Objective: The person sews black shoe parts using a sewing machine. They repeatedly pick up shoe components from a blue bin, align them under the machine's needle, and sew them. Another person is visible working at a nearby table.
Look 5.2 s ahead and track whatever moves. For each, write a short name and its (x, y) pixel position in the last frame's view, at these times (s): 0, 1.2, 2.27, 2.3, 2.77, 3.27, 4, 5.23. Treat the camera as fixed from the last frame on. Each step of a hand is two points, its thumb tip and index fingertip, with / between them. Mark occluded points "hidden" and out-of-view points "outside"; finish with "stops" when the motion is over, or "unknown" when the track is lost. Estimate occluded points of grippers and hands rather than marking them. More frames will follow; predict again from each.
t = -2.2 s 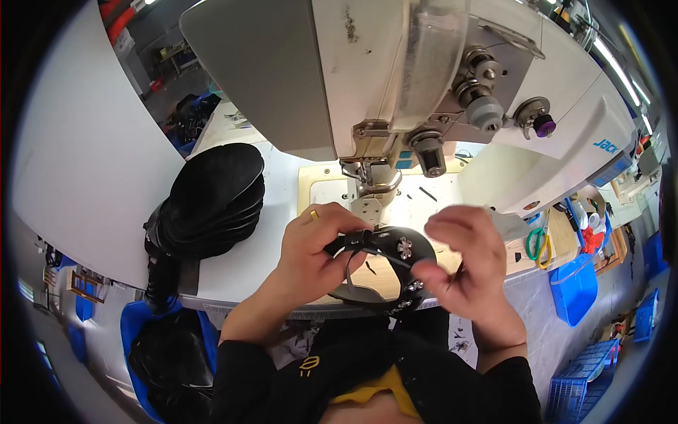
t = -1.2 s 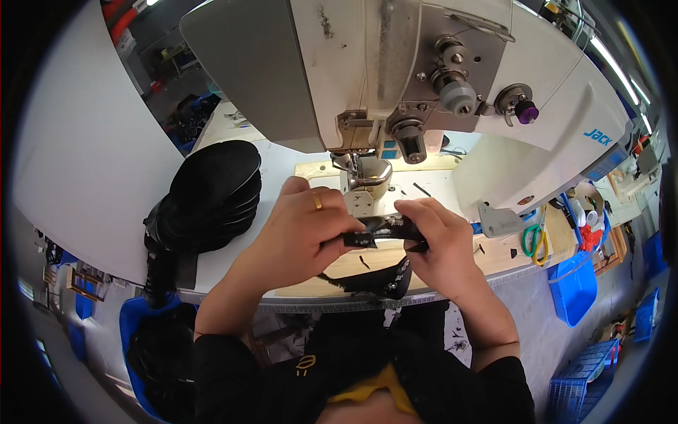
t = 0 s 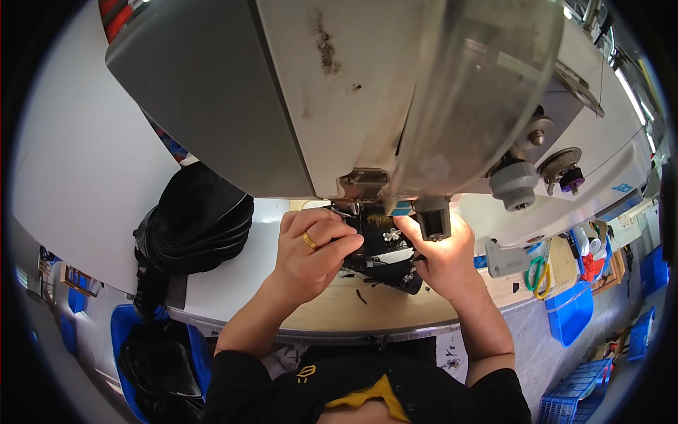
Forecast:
black shoe upper with flower ornaments: (383, 252) (385, 255) (383, 255) (383, 254) (377, 252) (349, 233) (340, 229) (366, 237)
small black thread snips: hidden hidden hidden hidden hidden (396, 246) (396, 244) (437, 284)
left hand: (340, 249)/(359, 241) (347, 240)/(353, 232) (341, 218)/(337, 208) (336, 213)/(333, 203) (329, 158)/(341, 142) (332, 212)/(321, 210) (312, 196)/(305, 182) (343, 262)/(353, 249)
right hand: (423, 247)/(397, 215) (419, 235)/(404, 214) (414, 214)/(410, 208) (413, 212)/(410, 209) (414, 215)/(409, 211) (384, 230)/(372, 211) (375, 233)/(375, 220) (429, 262)/(428, 243)

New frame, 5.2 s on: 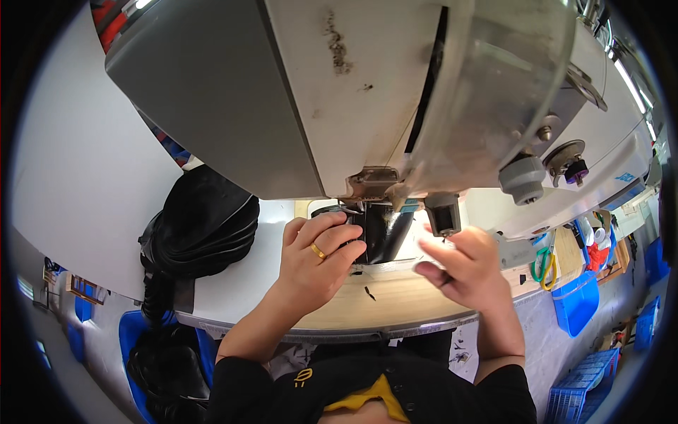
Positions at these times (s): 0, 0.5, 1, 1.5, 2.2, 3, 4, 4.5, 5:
black shoe upper with flower ornaments: (373, 233) (383, 229) (384, 230) (380, 233) (377, 226) (375, 220) (252, 223) (220, 224) (232, 210)
left hand: (351, 259)/(361, 246) (347, 255)/(362, 242) (354, 256)/(368, 244) (358, 255)/(368, 243) (351, 244)/(364, 235) (348, 240)/(362, 229) (336, 199)/(340, 188) (179, 214)/(174, 215) (197, 216)/(182, 183)
right hand: (436, 256)/(435, 237) (646, 178)/(635, 177) unknown

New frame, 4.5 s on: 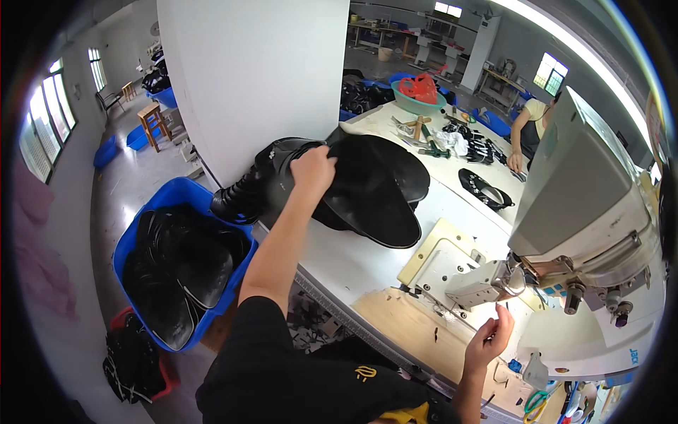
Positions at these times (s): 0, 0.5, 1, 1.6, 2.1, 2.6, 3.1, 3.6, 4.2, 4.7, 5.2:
black shoe upper with flower ornaments: (362, 193) (376, 192) (370, 189) (377, 200) (371, 171) (368, 177) (369, 189) (377, 87) hidden hidden hidden
stack of black shoe uppers: (366, 185) (366, 185) (357, 184) (365, 195) (347, 196) (344, 203) (341, 206) (355, 93) (314, 141) (320, 139) (319, 144)
left hand: (336, 156)/(330, 153) (343, 170)/(352, 135) (327, 167)/(334, 145) (330, 178)/(328, 165) (316, 195)/(309, 187) (319, 207)/(314, 190) (309, 204)/(306, 185) (307, 78)/(311, 76) (296, 133)/(291, 126) (317, 159)/(307, 152) (326, 167)/(324, 146)
right hand: (491, 320)/(499, 305) (345, 305)/(336, 279) (319, 292)/(316, 271) (319, 294)/(315, 273) (324, 289)/(320, 270) (327, 288)/(325, 271) (324, 282)/(321, 259) (324, 276)/(321, 261) (320, 281)/(318, 266) stops

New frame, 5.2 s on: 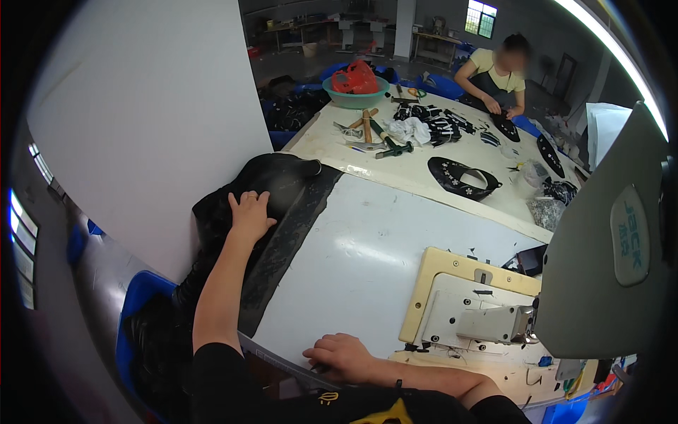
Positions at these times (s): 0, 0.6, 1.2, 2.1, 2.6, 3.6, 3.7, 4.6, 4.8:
black shoe upper with flower ornaments: (463, 178) (463, 178) (461, 175) (455, 406) (518, 400) (528, 367) (530, 367) stops
small black thread snips: (319, 368) (383, 170) hidden hidden hidden hidden hidden hidden hidden
left hand: (276, 221)/(265, 197) (356, 262)/(355, 241) (360, 262)/(357, 244) (402, 394)/(451, 325) (483, 393)/(495, 393) (485, 347)/(508, 349) (485, 346)/(509, 348) (493, 350)/(513, 351) (493, 349)/(512, 349)
right hand: (320, 367)/(307, 353) (385, 173)/(384, 166) (479, 171)/(485, 178) (490, 366)/(506, 362) (517, 391)/(530, 383) (534, 358)/(537, 344) stops

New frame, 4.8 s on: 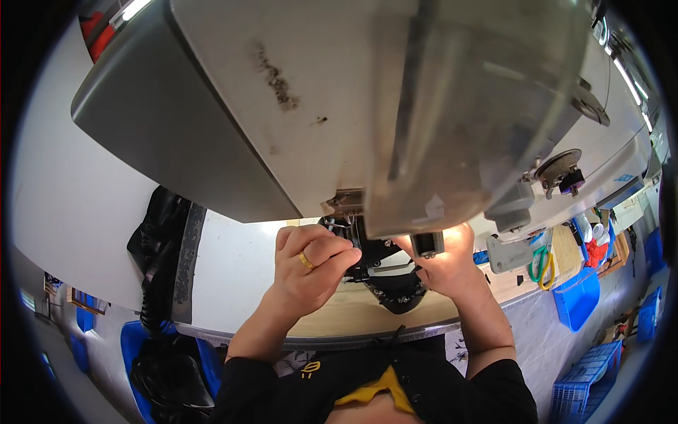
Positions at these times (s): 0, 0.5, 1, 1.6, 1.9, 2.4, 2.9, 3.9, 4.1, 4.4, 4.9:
black shoe upper with flower ornaments: (388, 267) (386, 270) (382, 267) (381, 267) (379, 267) (376, 265) (354, 251) (359, 249) (350, 250) stops
small black thread snips: hidden hidden hidden hidden hidden hidden (461, 233) (419, 272) (407, 282) (389, 260) (395, 251)
left hand: (344, 259)/(356, 252) (341, 257)/(351, 248) (344, 252)/(350, 241) (346, 243)/(347, 232) (348, 238)/(347, 230) (333, 211)/(330, 197) (321, 221)/(326, 211) (337, 216)/(337, 204) (336, 217)/(336, 205) (336, 218)/(337, 207) (332, 209)/(336, 202)
right hand: (407, 254)/(397, 235) (410, 249)/(397, 234) (410, 241)/(395, 227) (409, 228)/(395, 213) (409, 222)/(395, 208) (405, 216)/(397, 207) (449, 220)/(450, 215) unknown

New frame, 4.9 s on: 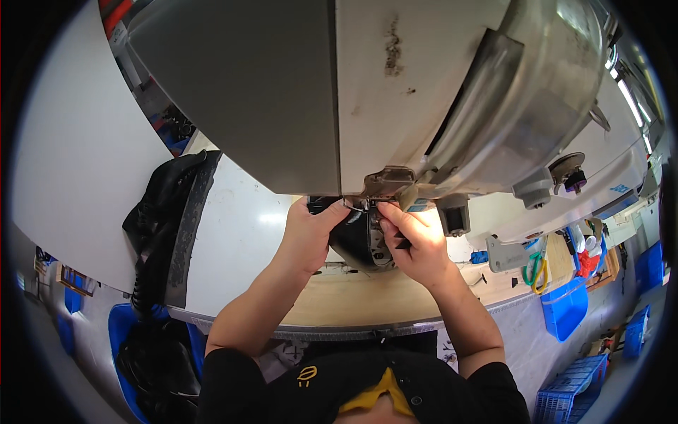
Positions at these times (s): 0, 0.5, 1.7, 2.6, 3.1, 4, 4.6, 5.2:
black shoe upper with flower ornaments: (355, 235) (350, 234) (379, 230) (383, 227) (382, 219) (291, 200) (262, 194) (228, 203)
small black thread snips: (403, 243) (406, 247) hidden hidden hidden hidden (439, 264) hidden
left hand: (345, 197)/(348, 191) (327, 200)/(327, 178) (358, 260)/(377, 253) (351, 245)/(368, 239) (345, 234)/(365, 226) (333, 200)/(335, 203) (220, 188)/(224, 185) (174, 199)/(168, 196)
right hand: (386, 229)/(379, 208) (386, 235)/(384, 213) (406, 243)/(393, 224) (419, 241)/(397, 220) (420, 234)/(399, 209) (420, 212)/(416, 210) (433, 257)/(428, 251) (369, 270)/(353, 264)

